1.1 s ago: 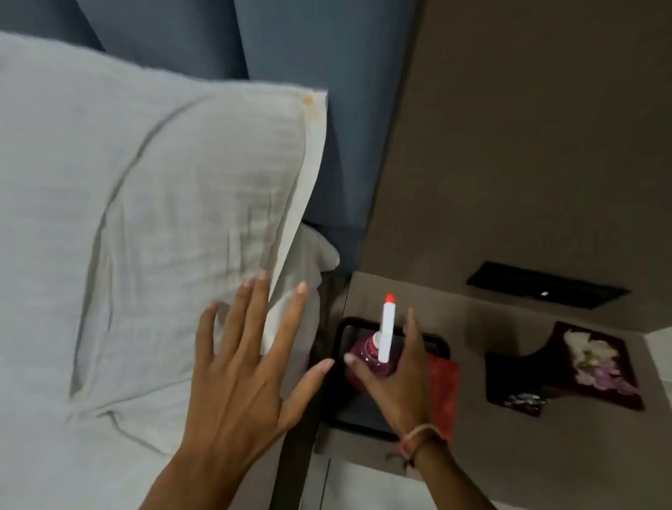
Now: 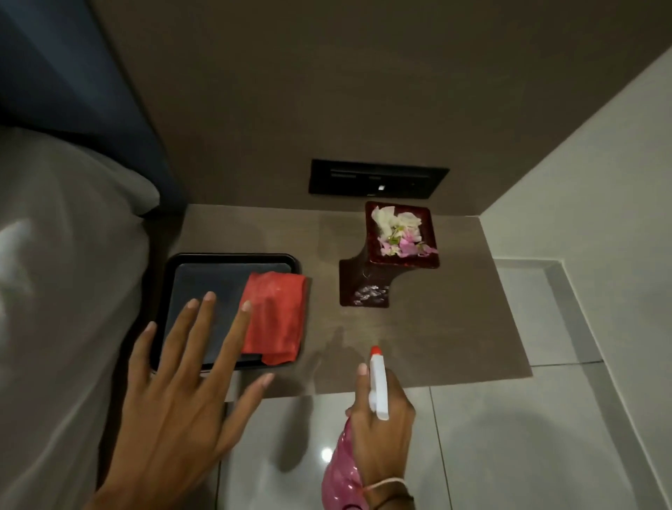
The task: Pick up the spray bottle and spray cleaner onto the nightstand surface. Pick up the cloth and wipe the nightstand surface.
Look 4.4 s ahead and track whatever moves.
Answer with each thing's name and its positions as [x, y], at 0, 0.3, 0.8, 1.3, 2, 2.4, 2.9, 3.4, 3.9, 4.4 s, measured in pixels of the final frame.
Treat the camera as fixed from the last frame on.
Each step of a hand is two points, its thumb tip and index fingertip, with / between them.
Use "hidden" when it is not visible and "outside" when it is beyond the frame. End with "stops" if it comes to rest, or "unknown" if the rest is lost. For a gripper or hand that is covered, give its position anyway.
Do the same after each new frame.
pink spray bottle: [355, 447] [330, 451] [141, 258] [245, 291] stops
red cloth: [275, 317] [275, 317] [275, 317] [275, 317] [274, 309] [358, 386] [400, 361] [438, 339] [379, 295] [395, 271]
dark red vase with flowers: [384, 258] [384, 258] [384, 258] [384, 258] [384, 258] [384, 258] [395, 262] [381, 255] [380, 235] [380, 225]
left hand: [259, 378]/[234, 312] [218, 373]/[188, 307] [26, 339]/outside [146, 373]/[155, 337] [264, 355]/[270, 314] [315, 290]/[298, 252] [443, 272]/[439, 216] [434, 227]/[430, 195] [431, 218]/[428, 193] [428, 216]/[428, 190]
right hand: [367, 369]/[360, 380] [332, 375]/[334, 376] [124, 201]/[146, 206] [203, 311]/[233, 260] [274, 315]/[289, 311] [351, 403]/[344, 381] unknown

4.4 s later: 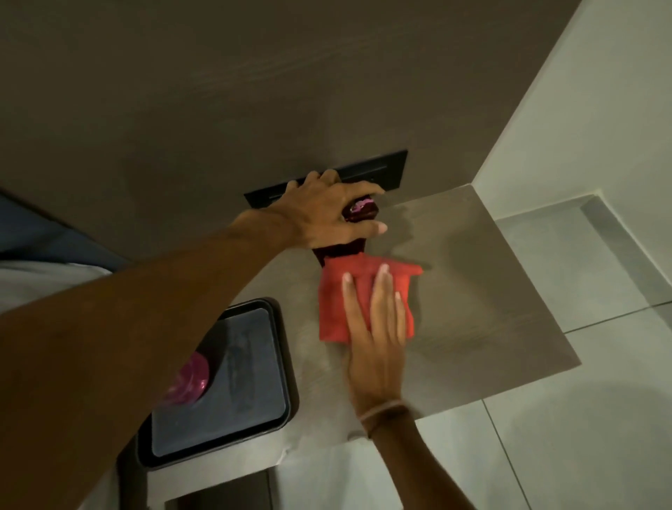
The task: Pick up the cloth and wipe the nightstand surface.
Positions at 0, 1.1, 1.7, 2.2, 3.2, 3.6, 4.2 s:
red cloth: [365, 298] [341, 311] [351, 309] [370, 302] [364, 347] [369, 432] [239, 384]
dark red vase with flowers: [342, 242] [342, 248] [343, 246] [343, 253] [334, 260] [361, 271] [347, 272]
left hand: [381, 227]/[380, 189] [379, 225]/[373, 177] [378, 224]/[372, 177] [381, 229]/[377, 181] [366, 238]/[365, 175] [401, 285]/[390, 206] [231, 401]/[233, 390]
right hand: [330, 318]/[354, 274] [314, 348]/[318, 291] [328, 334]/[331, 288] [348, 314]/[361, 279] [340, 371]/[332, 329] [375, 437]/[366, 418] [264, 367]/[271, 343]

